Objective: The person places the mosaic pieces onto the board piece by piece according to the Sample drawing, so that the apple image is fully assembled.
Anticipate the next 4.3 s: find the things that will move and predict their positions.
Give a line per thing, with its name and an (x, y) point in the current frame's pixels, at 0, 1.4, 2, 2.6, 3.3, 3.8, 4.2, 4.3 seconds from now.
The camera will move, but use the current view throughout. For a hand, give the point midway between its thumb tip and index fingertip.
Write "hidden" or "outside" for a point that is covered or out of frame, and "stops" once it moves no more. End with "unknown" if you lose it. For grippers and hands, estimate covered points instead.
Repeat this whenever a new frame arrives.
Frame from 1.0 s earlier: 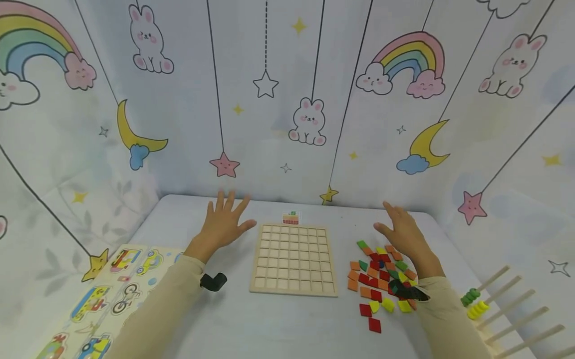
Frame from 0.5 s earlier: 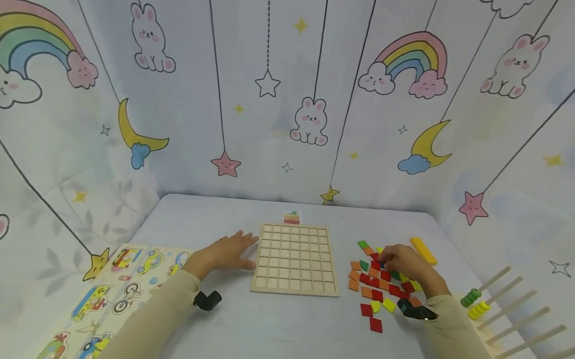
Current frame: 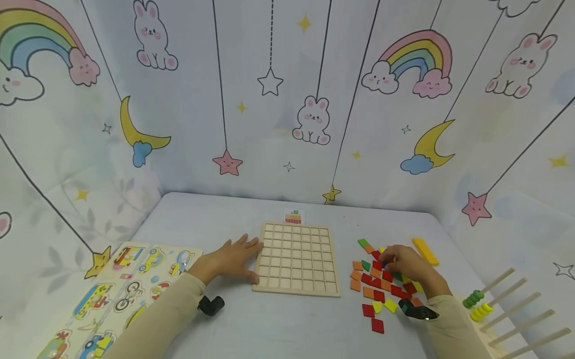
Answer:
dark blue semicircle mosaic piece: (384, 265) (315, 227) (289, 234) stops
right hand: (385, 266) (317, 229) (291, 237) (287, 239) (286, 238) (313, 221) (375, 220) (391, 227)

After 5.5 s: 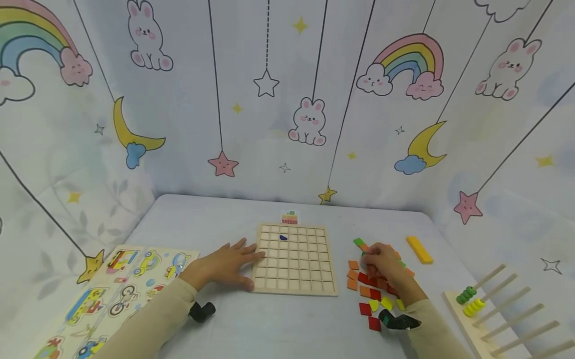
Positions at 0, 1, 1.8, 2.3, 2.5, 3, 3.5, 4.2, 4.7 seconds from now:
dark green quarter-circle mosaic piece: (363, 262) (299, 225) (293, 230) stops
light green square mosaic piece: (358, 242) (358, 242) (358, 242) (358, 242) (358, 242) (358, 241) (356, 240) (329, 224) (304, 229)
right hand: (365, 255) (303, 223) (296, 231) (313, 227) (348, 225) (363, 244) (360, 241) (331, 225) (306, 230)

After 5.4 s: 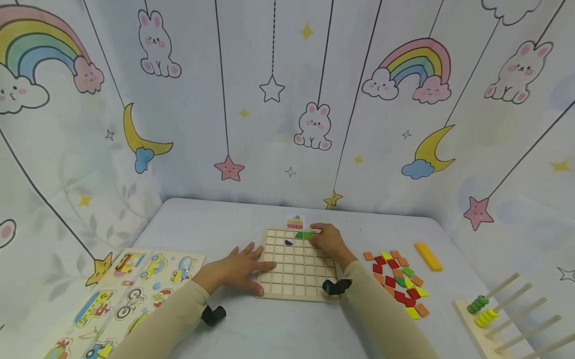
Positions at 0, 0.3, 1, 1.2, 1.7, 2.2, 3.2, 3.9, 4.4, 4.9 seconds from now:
dark green quarter-circle mosaic piece: (400, 281) (400, 281) (399, 281) (399, 279) (399, 278) (402, 248) (333, 232) (308, 242) stops
right hand: (313, 233) (351, 230) (405, 278) (404, 280) (403, 280) (404, 244) (336, 233) (312, 241) (314, 238) (421, 245)

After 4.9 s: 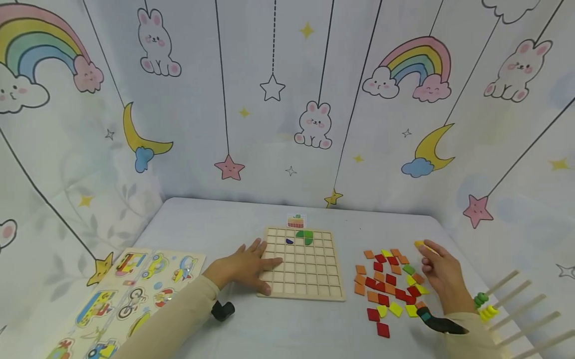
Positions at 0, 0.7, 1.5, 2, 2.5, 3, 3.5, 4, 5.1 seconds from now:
light green square mosaic piece: (409, 269) (406, 268) (409, 247) (354, 221) (303, 234) (299, 239) stops
yellow square mosaic piece: (387, 253) (387, 253) (387, 253) (387, 253) (387, 253) (387, 253) (387, 253) (387, 253) (361, 230)
right hand: (421, 243) (411, 270) (412, 243) (355, 220) (306, 233) (299, 239) (313, 231) (403, 236) (365, 227)

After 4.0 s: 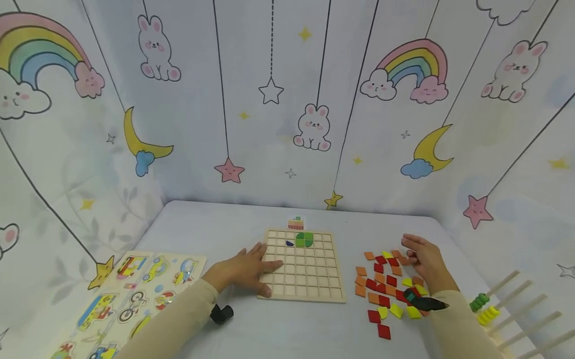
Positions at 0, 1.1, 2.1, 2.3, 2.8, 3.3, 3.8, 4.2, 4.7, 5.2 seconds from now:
yellow square mosaic piece: (387, 254) (361, 231) (271, 249) stops
yellow square mosaic piece: (413, 312) (413, 312) (413, 312) (413, 312) (413, 312) (413, 312) (413, 312) (417, 313) (412, 289) (348, 232)
right hand: (402, 236) (365, 228) (274, 245) (272, 247) (317, 239) (423, 267) (415, 306) (414, 313) (411, 289) (348, 232)

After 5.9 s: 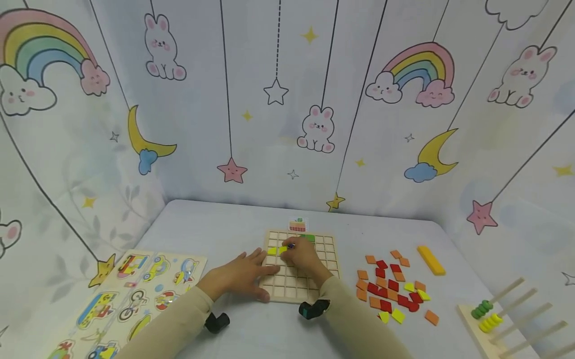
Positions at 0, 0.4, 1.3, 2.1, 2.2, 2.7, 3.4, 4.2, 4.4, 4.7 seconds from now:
yellow square mosaic piece: (424, 295) (424, 295) (424, 295) (421, 296) (421, 297) (426, 286) (351, 238) (291, 251) stops
right hand: (283, 251) (281, 252) (435, 286) (424, 301) (424, 302) (427, 287) (355, 237) (294, 251) (294, 253) (300, 249)

